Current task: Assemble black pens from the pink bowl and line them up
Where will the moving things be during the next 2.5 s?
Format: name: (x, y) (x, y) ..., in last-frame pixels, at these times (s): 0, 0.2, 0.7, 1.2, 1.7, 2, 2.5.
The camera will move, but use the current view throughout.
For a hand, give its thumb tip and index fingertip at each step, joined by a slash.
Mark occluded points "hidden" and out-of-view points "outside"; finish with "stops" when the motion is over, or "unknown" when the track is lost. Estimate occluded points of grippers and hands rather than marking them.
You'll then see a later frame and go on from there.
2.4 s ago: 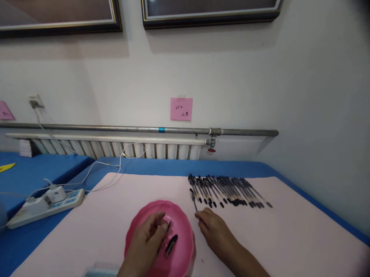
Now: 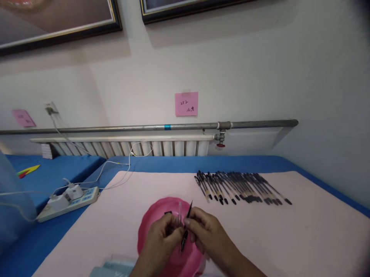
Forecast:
clear-barrel black pen: (180, 216) (183, 220) (185, 219) (185, 220) (181, 219) (182, 222) (188, 219)
black ink refill: (188, 215) (202, 200) (207, 198) (208, 199) (205, 200) (193, 211) (190, 210)
left hand: (183, 227)/(181, 233) (183, 230)/(183, 234) (185, 231)/(187, 234) (185, 231)/(186, 235) (179, 228)/(182, 232) (177, 227)/(181, 229) (176, 219)/(176, 206)
right hand: (185, 217)/(188, 225) (205, 193)/(206, 203) (211, 190)/(212, 199) (210, 191)/(210, 198) (208, 194)/(208, 202) (194, 208)/(192, 211) (188, 212)/(183, 215)

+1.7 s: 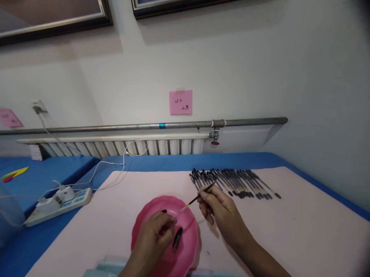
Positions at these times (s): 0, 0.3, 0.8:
black ink refill: (198, 197) (186, 208) (184, 207)
left hand: (173, 225)/(176, 229) (171, 224)/(175, 227) (170, 217)/(171, 204)
right hand: (201, 190)/(201, 199) (187, 206)/(185, 208) (182, 209)/(177, 213)

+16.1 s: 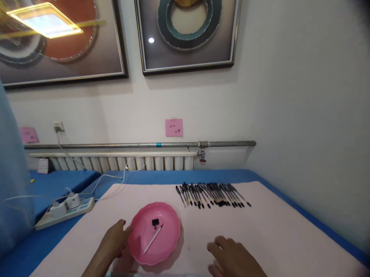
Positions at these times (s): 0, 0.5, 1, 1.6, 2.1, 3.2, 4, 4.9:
pink bowl: (154, 233) (162, 219) (162, 218) (161, 216) (159, 217) stops
white pen refill: (153, 239) (161, 227) (169, 232) (165, 227) (161, 226) (161, 223) (159, 217) (161, 216)
black rubber pen grips: (156, 222) (163, 213) (162, 218) (160, 230) (156, 228) stops
right hand: (219, 262)/(209, 255) (185, 215)/(183, 211) (183, 214)/(181, 205) (182, 211)/(180, 206) (178, 216)/(176, 209) stops

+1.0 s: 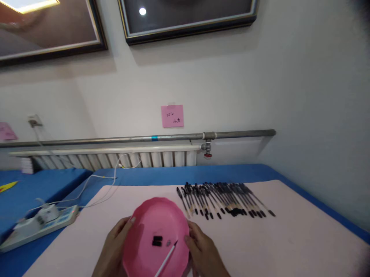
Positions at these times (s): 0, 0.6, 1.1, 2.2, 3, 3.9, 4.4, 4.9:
pink bowl: (156, 240) (156, 239) (152, 239) (149, 239) stops
white pen refill: (166, 260) (161, 256) (155, 254) (156, 246) (153, 236) (156, 236) (152, 243) (153, 244)
black rubber pen grips: (157, 241) (154, 263) (148, 259) stops
left hand: (137, 217)/(138, 218) (132, 216)/(135, 218) (140, 233)/(144, 225) (147, 258)/(152, 254) (146, 240)/(149, 245) (155, 238)/(157, 244) (145, 235)/(144, 243) (144, 255)/(147, 250)
right hand: (185, 234)/(182, 217) (184, 231)/(181, 219) (178, 238)/(175, 224) (177, 237)/(175, 225) (177, 238)/(174, 223) stops

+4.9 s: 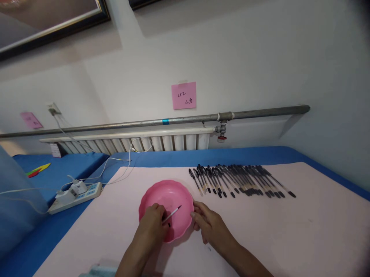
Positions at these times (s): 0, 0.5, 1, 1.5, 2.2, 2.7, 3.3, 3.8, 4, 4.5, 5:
clear-barrel black pen: (195, 182) (195, 182) (195, 182) (195, 182) (195, 182) (195, 182) (195, 182) (196, 182) (196, 183) (170, 207) (174, 218)
black pen cap: (191, 174) (191, 174) (191, 174) (191, 174) (191, 174) (191, 174) (191, 174) (191, 175) (191, 175) (158, 197) (137, 196)
left hand: (163, 223)/(165, 219) (166, 220)/(166, 218) (164, 216)/(165, 219) (169, 209)/(170, 217) (167, 202)/(153, 181) (154, 199)/(131, 178) (157, 199)/(139, 177) (161, 200)/(154, 182) (164, 200)/(160, 185) (152, 189)/(157, 184) (137, 188)/(142, 193)
right hand: (193, 212)/(189, 199) (193, 212)/(188, 199) (194, 212)/(189, 199) (198, 210)/(194, 207) (230, 189)/(236, 168) (268, 180)/(301, 148) (256, 180)/(273, 154) (203, 187)/(197, 189) (205, 192)/(197, 192) (180, 217)/(173, 213) (180, 228)/(180, 230)

